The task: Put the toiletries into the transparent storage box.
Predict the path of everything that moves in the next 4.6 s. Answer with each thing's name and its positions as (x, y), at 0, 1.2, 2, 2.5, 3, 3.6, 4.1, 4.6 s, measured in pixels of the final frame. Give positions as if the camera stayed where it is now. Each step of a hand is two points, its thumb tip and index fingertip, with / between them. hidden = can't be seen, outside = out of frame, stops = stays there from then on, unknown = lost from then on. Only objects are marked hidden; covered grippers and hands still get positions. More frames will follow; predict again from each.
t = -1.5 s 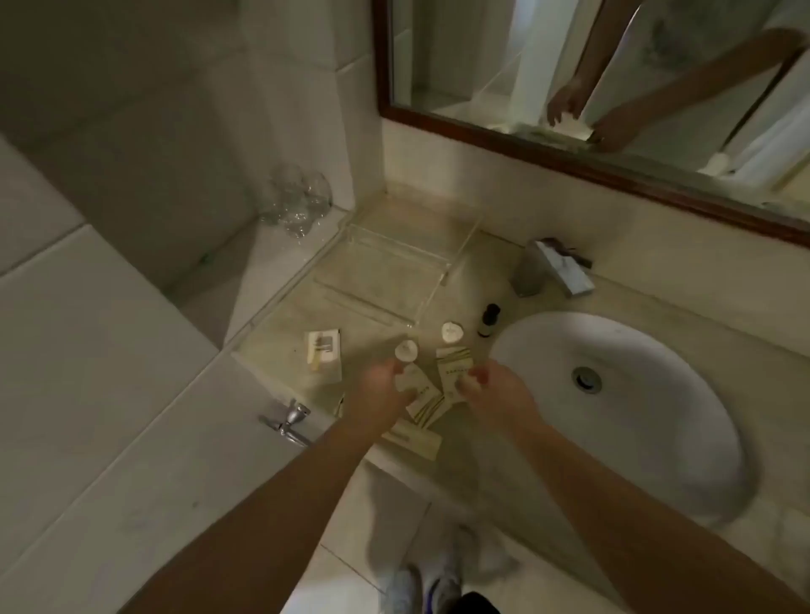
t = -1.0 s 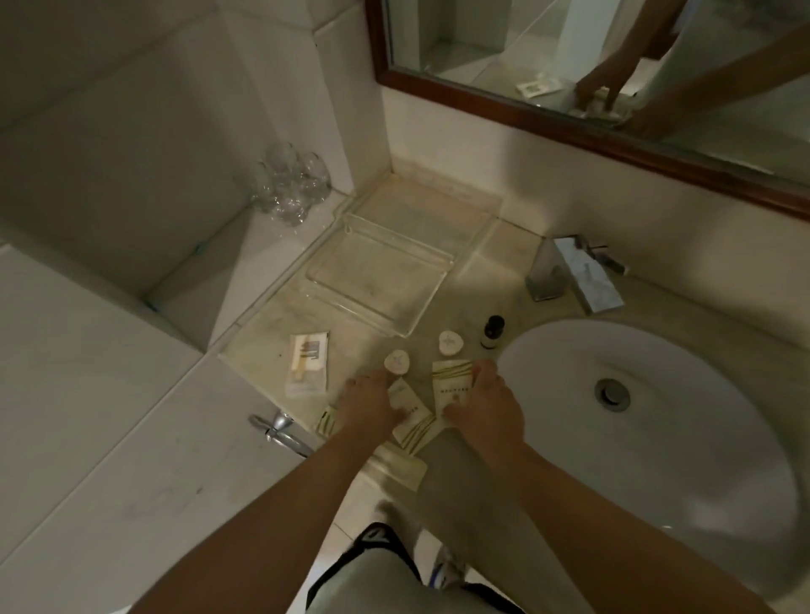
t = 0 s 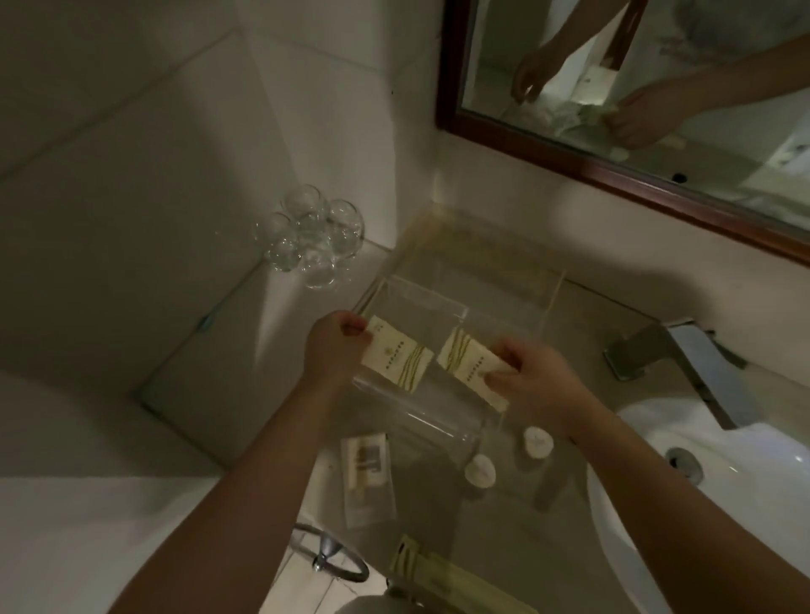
small yellow striped sachet: (476, 367) (441, 382) (443, 369) stops
long yellow packet: (462, 585) (462, 585) (462, 585) (445, 577) (437, 465) (409, 377) stops
left hand: (366, 336)/(369, 328) (402, 383)/(406, 360) (416, 525)/(418, 495) (426, 592)/(419, 541) (388, 448)/(386, 444) (365, 346)/(365, 339) (360, 348)/(356, 339) (377, 376)/(380, 373)
right hand: (487, 375)/(481, 359) (445, 389)/(449, 354) (432, 555)/(447, 532) (478, 593)/(480, 575) (473, 477)/(468, 462) (434, 378)/(427, 370) (430, 378)/(424, 371) (429, 389)/(425, 384)

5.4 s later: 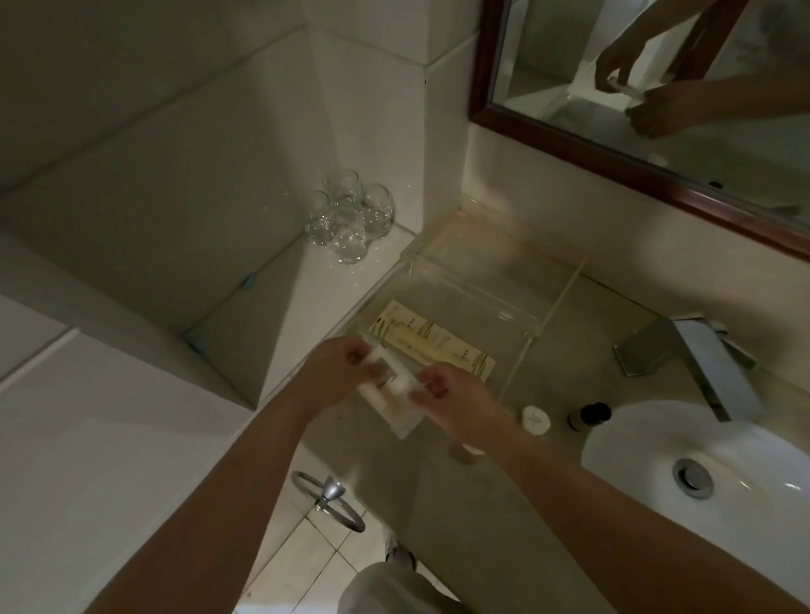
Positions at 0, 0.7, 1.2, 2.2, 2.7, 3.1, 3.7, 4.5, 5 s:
clear packet of cotton swabs: (392, 386) (407, 322) (430, 316) (426, 316) (421, 299) stops
round white wrapped soap: (472, 448) (472, 448) (472, 448) (472, 448) (472, 448) (472, 448) (472, 448) (484, 439) (471, 380)
round white wrapped soap: (535, 420) (535, 420) (535, 420) (535, 420) (535, 420) (535, 420) (531, 419) (524, 417) (515, 390)
left hand: (386, 370)/(367, 372) (379, 306)/(382, 296) (396, 298)/(408, 284) (404, 303)/(406, 286) (397, 278)/(397, 272) (407, 324)/(414, 301) (467, 382)/(473, 370) (493, 451)/(481, 421) (488, 390)/(481, 364)
right hand: (408, 392)/(414, 385) (430, 316)/(430, 327) (440, 320)/(438, 314) (438, 310)/(448, 307) (417, 327)/(431, 291) (396, 330)/(422, 302) (522, 364)/(525, 346) (525, 424)/(526, 411) (502, 393)/(515, 371)

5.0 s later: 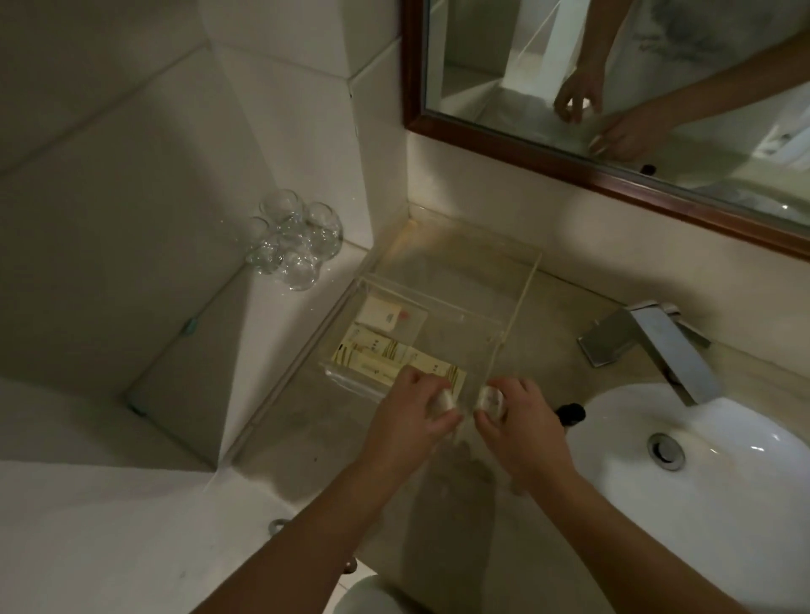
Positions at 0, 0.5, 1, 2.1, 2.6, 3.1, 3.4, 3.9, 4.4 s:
round white wrapped soap: (443, 401) (465, 352) (472, 349) (476, 337) stops
round white wrapped soap: (490, 403) (501, 359) (489, 369) (465, 359) stops
small dark bottle with black cap: (568, 415) (568, 415) (568, 415) (568, 415) (568, 415) (568, 415) (568, 415) (568, 420) (493, 354)
left hand: (462, 412)/(451, 384) (475, 355)/(461, 337) (471, 351)/(457, 332) (461, 338)/(464, 336) (462, 340)/(459, 335) (454, 344)/(455, 347) (463, 353)/(457, 360) (471, 366)/(460, 353) (379, 328)/(386, 322)
right hand: (476, 409)/(487, 384) (485, 359)/(498, 342) (477, 370)/(491, 350) (458, 367)/(473, 363) (465, 372)/(473, 370) (466, 375)/(474, 368) (525, 431)/(552, 417) (548, 421)/(571, 411) (475, 364)/(486, 347)

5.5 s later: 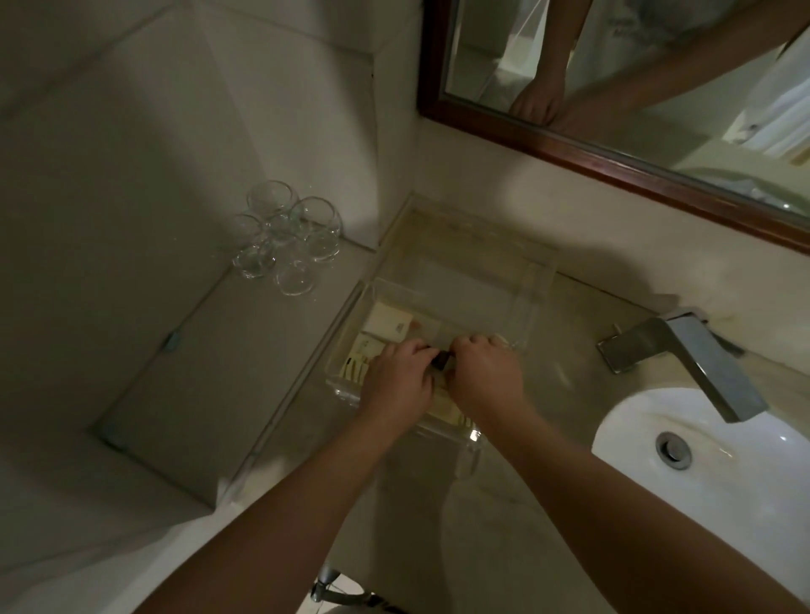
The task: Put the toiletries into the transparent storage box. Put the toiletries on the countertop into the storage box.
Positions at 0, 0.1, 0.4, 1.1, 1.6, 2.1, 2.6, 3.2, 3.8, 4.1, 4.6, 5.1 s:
small dark bottle with black cap: (444, 361) (444, 361) (446, 361) (461, 369) (446, 357) stops
long white packet: hidden hidden hidden hidden outside outside outside outside outside outside outside (637, 532)
left hand: (427, 371)/(438, 345) (429, 372)/(439, 344) (428, 374)/(440, 346) (448, 374)/(454, 349) (801, 605)/(794, 572) outside outside outside outside outside outside outside
right hand: (452, 359)/(458, 354) (453, 362)/(462, 357) (454, 361)/(461, 354) (473, 385)/(475, 361) outside outside outside outside outside outside outside outside

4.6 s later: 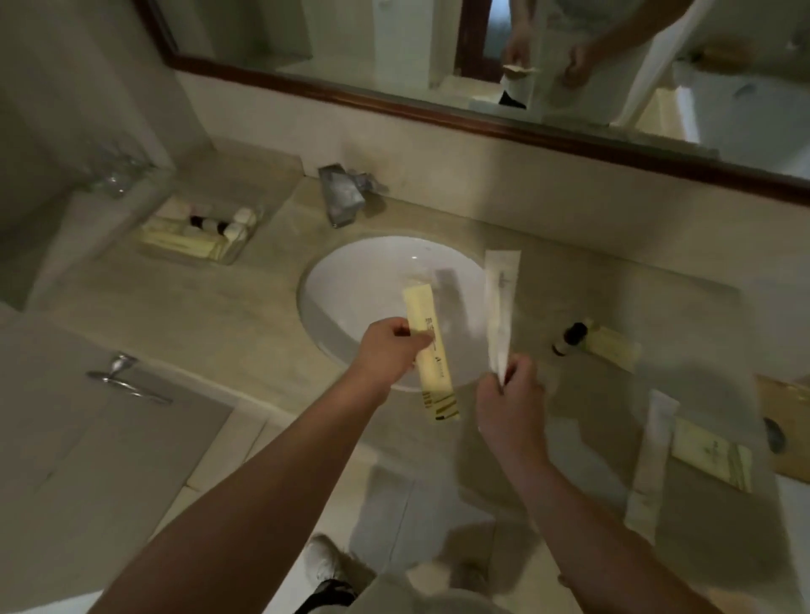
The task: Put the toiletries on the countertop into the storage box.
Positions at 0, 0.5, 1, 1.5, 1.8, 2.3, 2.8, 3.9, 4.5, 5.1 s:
long yellow packet: (430, 351) (195, 306) (155, 248) (164, 218) (164, 213) (168, 228) (148, 213) (173, 240) (158, 233) (155, 228)
long white packet: (501, 323) (266, 271) (223, 229) (242, 200) (241, 198) (234, 214) (213, 169) (236, 236) (208, 236) (186, 242)
left hand: (429, 335)/(426, 339) (166, 293)/(171, 289) (116, 230)/(123, 227) (115, 203)/(126, 198) (120, 191)/(123, 192) (124, 208)/(127, 211) (146, 173)/(143, 170) (149, 222)/(158, 222) (143, 240)/(157, 234) (119, 235)/(133, 231)
right hand: (489, 374)/(495, 369) (225, 300)/(234, 313) (183, 251)/(191, 252) (189, 213)/(200, 211) (194, 213)/(199, 210) (194, 228)/(206, 221) (148, 187)/(156, 185) (197, 247)/(211, 239) (172, 222)/(189, 225) (169, 225)/(172, 219)

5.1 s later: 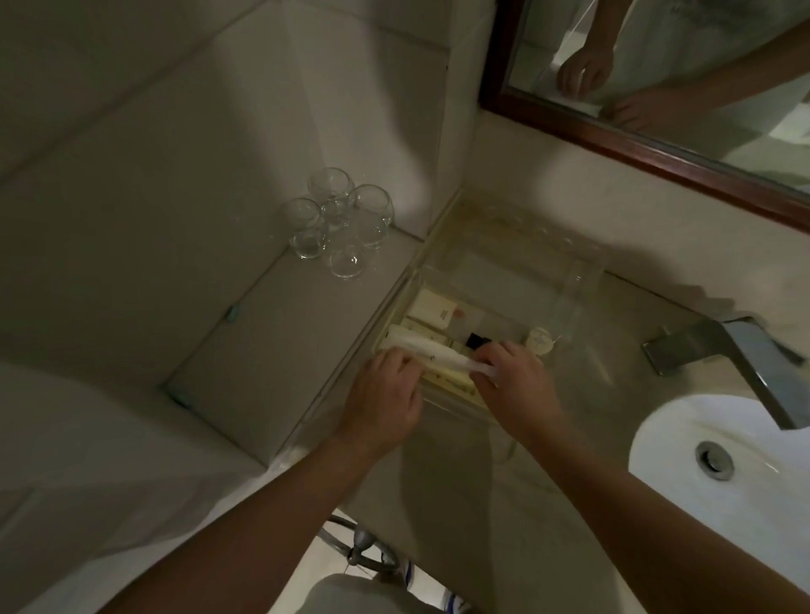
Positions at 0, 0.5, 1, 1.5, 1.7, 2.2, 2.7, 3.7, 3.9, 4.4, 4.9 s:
long white packet: (442, 353) (439, 374) (441, 376) (460, 383) (444, 366) stops
long white packet: hidden hidden hidden hidden hidden outside outside outside outside outside (586, 497)
small dark bottle with black cap: hidden hidden hidden hidden outside outside outside outside outside outside (498, 514)
left hand: (414, 386)/(422, 370) (427, 396)/(432, 358) (428, 405)/(436, 361) (446, 416)/(461, 369) (568, 488)/(586, 440) outside outside outside outside outside (517, 554)/(499, 526)
right hand: (473, 371)/(473, 358) (469, 387)/(469, 383) (479, 395)/(475, 387) (515, 421)/(517, 402) (635, 536)/(641, 516) outside outside outside outside outside (609, 562)/(620, 567)

